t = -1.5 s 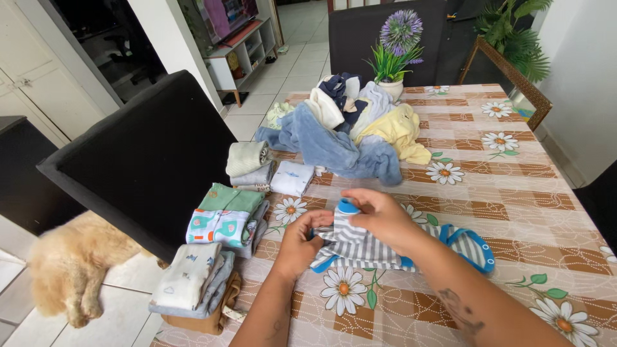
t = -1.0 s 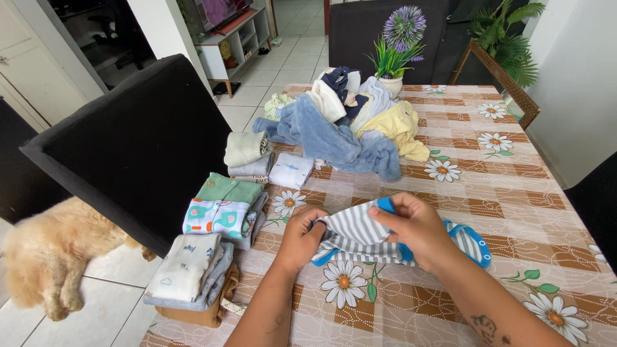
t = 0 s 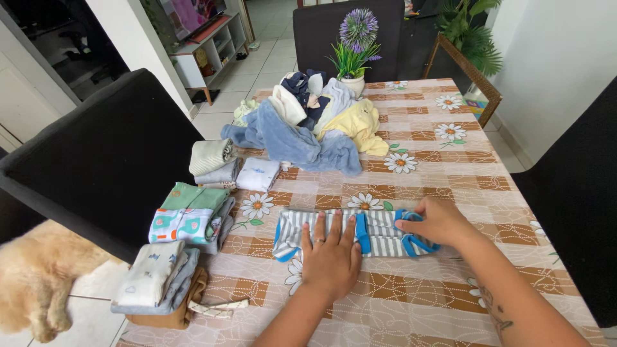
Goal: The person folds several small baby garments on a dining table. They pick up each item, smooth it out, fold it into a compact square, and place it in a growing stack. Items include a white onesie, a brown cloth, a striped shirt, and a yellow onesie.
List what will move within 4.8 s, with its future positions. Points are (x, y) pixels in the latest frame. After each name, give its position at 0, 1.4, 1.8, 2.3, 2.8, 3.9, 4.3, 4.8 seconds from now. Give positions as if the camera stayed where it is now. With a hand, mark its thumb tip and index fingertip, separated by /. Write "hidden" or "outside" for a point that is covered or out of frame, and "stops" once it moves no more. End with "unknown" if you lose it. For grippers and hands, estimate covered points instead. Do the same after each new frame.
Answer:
grey striped onesie with blue trim: (361, 234) (325, 239) (329, 253) (337, 241) (333, 242) (337, 234) (336, 242) (337, 256)
left hand: (357, 246)/(351, 216) (369, 287)/(341, 245) (326, 267)/(316, 244) (312, 218)/(308, 230) (304, 229)/(297, 241) (366, 257)/(341, 217) (321, 229)/(317, 208) (332, 264)/(314, 237)
right hand: (398, 226)/(416, 218) (368, 257)/(354, 246) (351, 253)/(352, 233) (350, 213)/(359, 219) (359, 217)/(362, 222) (354, 241)/(356, 245) (363, 231)/(375, 252) (351, 231)/(353, 223)

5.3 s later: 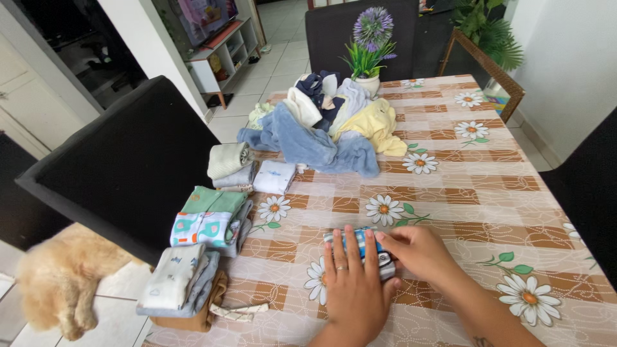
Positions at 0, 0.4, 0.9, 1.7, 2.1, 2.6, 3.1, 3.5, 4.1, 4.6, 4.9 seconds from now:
grey striped onesie with blue trim: (362, 251) (370, 247) (335, 245) (292, 235) (301, 244) (313, 262) (326, 228) (307, 174) (287, 178) stops
folded white onesie with small blue print: (274, 177) (274, 177) (274, 177) (275, 175) (293, 200) (302, 235) (300, 220) (286, 173) (281, 163) stops
yellow onesie: (374, 125) (374, 125) (374, 125) (374, 125) (374, 125) (374, 125) (374, 125) (374, 125) (374, 125) (376, 117) (401, 116)
left hand: (399, 279)/(365, 231) (411, 279)/(372, 229) (387, 256)/(371, 223) (332, 247)/(322, 215) (253, 239)/(252, 222) (280, 231)/(276, 223) (328, 242)/(314, 203) (306, 190)/(297, 165) (331, 189)/(317, 160) (351, 212)/(349, 193) (352, 212)/(346, 194)
right hand: (379, 236)/(380, 242) (384, 230)/(383, 237) (389, 239)/(383, 233) (280, 172)/(288, 170) (310, 195)/(312, 188) (310, 228)/(330, 212) (364, 186)/(356, 191) (349, 192)/(342, 198) (351, 189)/(347, 194) (392, 122)/(385, 115) (412, 90)/(422, 83)

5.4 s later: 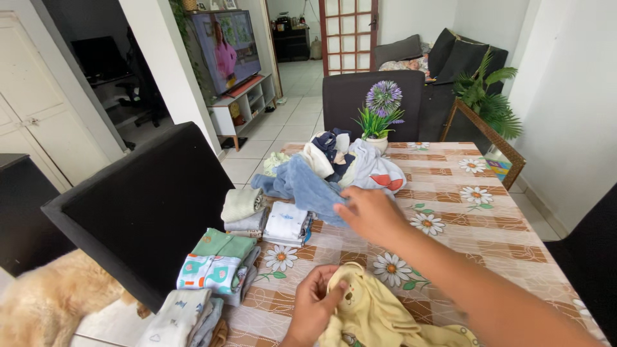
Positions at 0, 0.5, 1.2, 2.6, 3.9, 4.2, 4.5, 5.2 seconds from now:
yellow onesie: (381, 313) (359, 288) (368, 294) (374, 306) (362, 238) (359, 225) (391, 224) (399, 297)
blue fleece garment: (310, 191) (335, 153) (456, 177) (460, 181) stops
cream white fleece garment: (317, 160) (317, 160) (372, 217) (411, 205) stops
left hand: (343, 282)/(345, 274) (342, 287)/(343, 273) (345, 287)/(349, 277) (320, 252)/(324, 241) (308, 173)/(299, 176) (298, 180)/(284, 162) (316, 151)/(306, 146) (326, 251)/(339, 242)
right hand: (336, 208)/(343, 195) (368, 125)/(373, 126) (391, 168)/(395, 151) (390, 279)/(394, 262) (426, 167)/(417, 165) (431, 160)/(422, 151) (472, 152)/(481, 154) outside

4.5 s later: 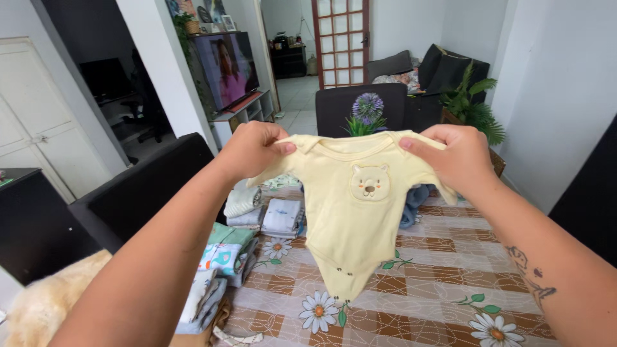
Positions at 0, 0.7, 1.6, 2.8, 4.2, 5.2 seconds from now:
yellow onesie: (352, 202) (369, 270) (362, 286) (360, 273) (350, 277) (363, 270)
left hand: (294, 149)/(287, 147) (309, 238)/(320, 230) (352, 288)/(332, 244) (312, 264)/(310, 256) (371, 340)/(341, 295) (344, 301)/(340, 277)
right hand: (405, 146)/(414, 148) (338, 323)/(333, 310) (391, 283)/(394, 251) (393, 281)/(386, 272) (317, 245)/(311, 239) (398, 273)/(398, 269)

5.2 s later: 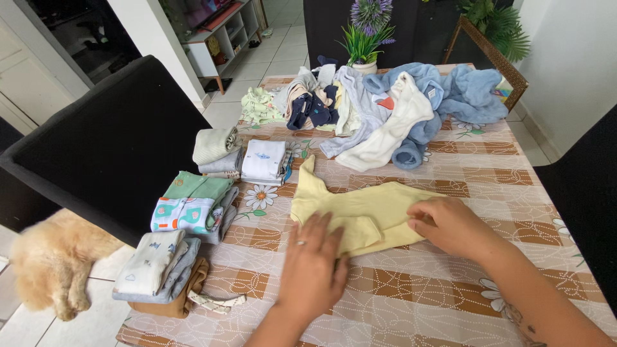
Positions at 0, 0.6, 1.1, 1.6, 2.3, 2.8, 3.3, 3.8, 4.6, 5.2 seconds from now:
yellow onesie: (366, 220) (370, 214) (357, 224) (368, 232) (350, 233) (353, 230) (353, 229) (364, 229) (379, 223) (359, 231)
left hand: (342, 258)/(338, 230) (355, 244)/(351, 209) (317, 191)/(310, 188) (314, 224)/(319, 221) (296, 227)/(305, 211) (306, 222)/(305, 218) (320, 213)/(316, 200) (339, 232)/(342, 225) (388, 235)/(367, 199) (332, 220)/(325, 206)
right hand: (409, 222)/(408, 216) (406, 221)/(410, 209) (392, 197)/(389, 194) (344, 206)/(332, 186) (330, 225)/(333, 219) (347, 205)/(351, 205) (351, 206)/(361, 195) (356, 200)/(365, 195) (416, 197)/(429, 198) (384, 210)/(399, 209)

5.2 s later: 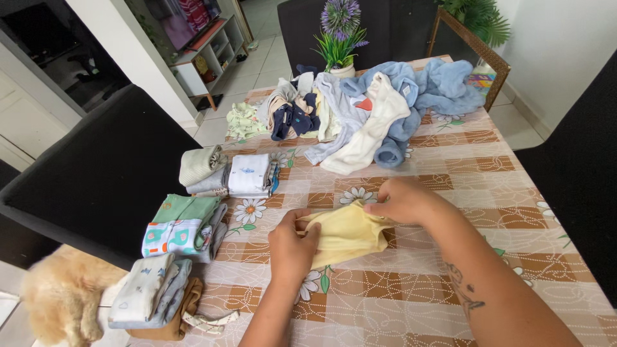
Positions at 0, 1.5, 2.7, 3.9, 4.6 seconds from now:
yellow onesie: (345, 234) (330, 256) (338, 225) (329, 228) (327, 230)
left hand: (317, 227)/(310, 213) (322, 293)/(326, 273) (316, 213)/(311, 195) (361, 248)/(338, 209) (307, 222)/(296, 230)
right hand: (368, 211)/(383, 208) (354, 283)/(342, 263) (355, 193)/(358, 198) (351, 212)/(356, 200) (341, 212)/(350, 208)

